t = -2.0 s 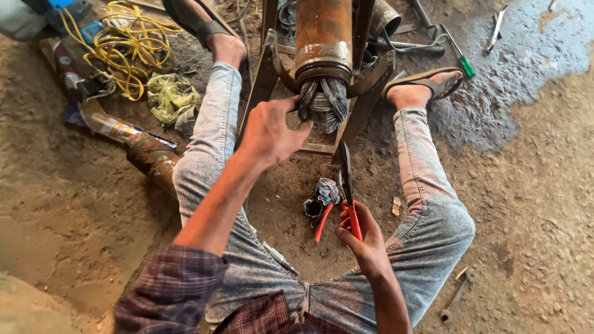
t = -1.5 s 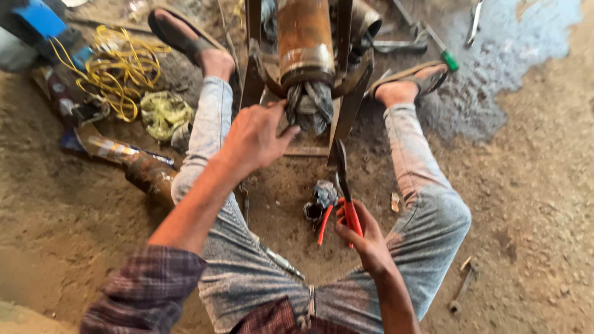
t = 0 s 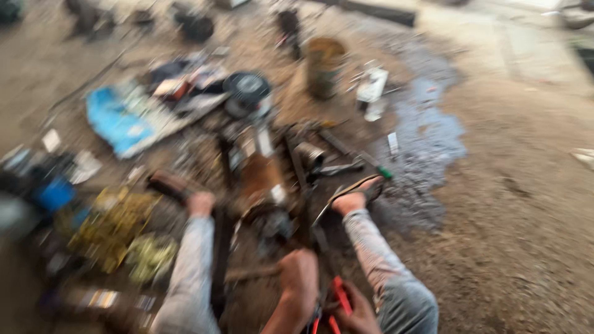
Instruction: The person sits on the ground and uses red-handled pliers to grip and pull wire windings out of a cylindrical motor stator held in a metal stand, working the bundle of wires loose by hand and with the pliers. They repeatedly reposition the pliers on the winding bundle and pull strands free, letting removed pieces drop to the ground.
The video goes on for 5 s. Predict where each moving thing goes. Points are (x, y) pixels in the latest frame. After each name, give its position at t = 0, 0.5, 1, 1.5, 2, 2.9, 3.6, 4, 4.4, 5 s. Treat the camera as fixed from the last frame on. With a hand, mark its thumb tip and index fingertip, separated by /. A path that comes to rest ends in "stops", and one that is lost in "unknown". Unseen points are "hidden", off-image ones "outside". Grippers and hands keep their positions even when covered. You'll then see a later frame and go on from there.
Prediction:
long red-handled pliers: (336, 278) (342, 288) (334, 292) (314, 287) (308, 279) (306, 270) (307, 267) (303, 271) (301, 270) (306, 266)
left hand: (302, 267)/(305, 272) (279, 245)/(260, 231) (274, 223)/(276, 218) (274, 226)/(273, 218) (276, 232)/(276, 220) (281, 225)/(278, 216) (282, 223)/(280, 213) (280, 225)/(278, 217) (277, 224)/(272, 214) (273, 224)/(268, 212)
right hand: (332, 309)/(333, 283) (332, 280)/(335, 261) (322, 301)/(326, 279) (312, 316)/(315, 291) (301, 304)/(304, 288) (297, 289)/(297, 280) (301, 286)/(299, 276) (294, 290)/(294, 278) (295, 290)/(294, 281) (299, 288)/(299, 281)

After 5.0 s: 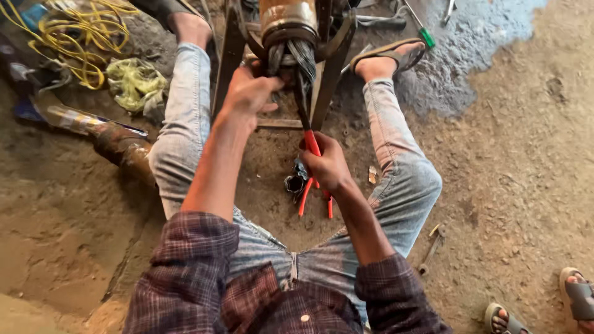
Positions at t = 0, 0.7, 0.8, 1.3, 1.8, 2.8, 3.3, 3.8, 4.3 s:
long red-handled pliers: (310, 135) (298, 137) (300, 137) (305, 135) (307, 133) (313, 125) stops
left hand: (283, 81)/(277, 64) (277, 79)/(279, 69) (279, 76)/(280, 70) (280, 74)/(285, 69) (285, 77)/(287, 66) (292, 75)/(295, 66) stops
right hand: (300, 155)/(300, 148) (288, 155)/(291, 143) (290, 156)/(291, 141) (295, 153)/(293, 138) (296, 154)/(294, 138) (302, 145)/(304, 133) stops

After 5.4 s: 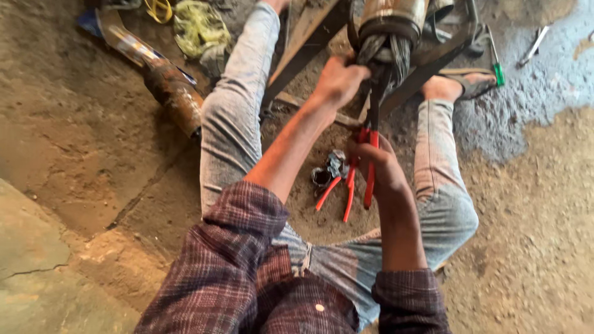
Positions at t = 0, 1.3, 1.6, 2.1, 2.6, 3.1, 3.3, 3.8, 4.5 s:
long red-handled pliers: (372, 135) (387, 158) (385, 165) (375, 179) (371, 187) (370, 190) (377, 186) (378, 180) (372, 173)
left hand: (366, 71)/(370, 64) (374, 70)/(371, 61) (378, 69)/(372, 64) (378, 74)/(365, 50) (382, 74)/(350, 38) (374, 80)/(350, 40) (374, 80)/(350, 39) (373, 79)/(347, 43) (360, 78)/(355, 55)
right hand: (357, 148)/(355, 133) (367, 170)/(377, 141) (366, 178)/(372, 149) (359, 192)/(362, 165) (356, 197)/(359, 175) (353, 199)/(356, 176) (360, 197)/(362, 172) (361, 191)/(360, 166) (354, 185)/(350, 160)

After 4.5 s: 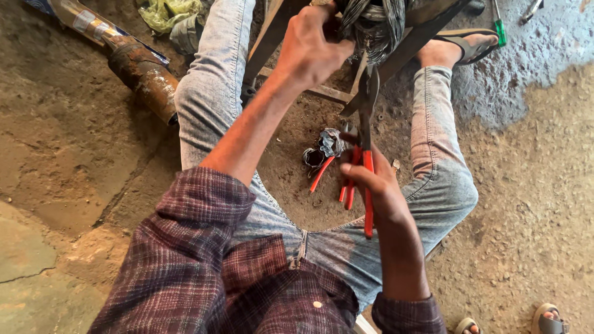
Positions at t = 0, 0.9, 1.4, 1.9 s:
long red-handled pliers: (365, 151) (363, 109) (364, 108) (358, 110)
left hand: (348, 43)/(341, 15) (358, 50)/(353, 32) (373, 86)/(367, 86) (372, 89)/(363, 84)
right hand: (345, 167)/(341, 138) (344, 120)/(342, 100) (344, 130)/(344, 113) (337, 134)/(337, 139)

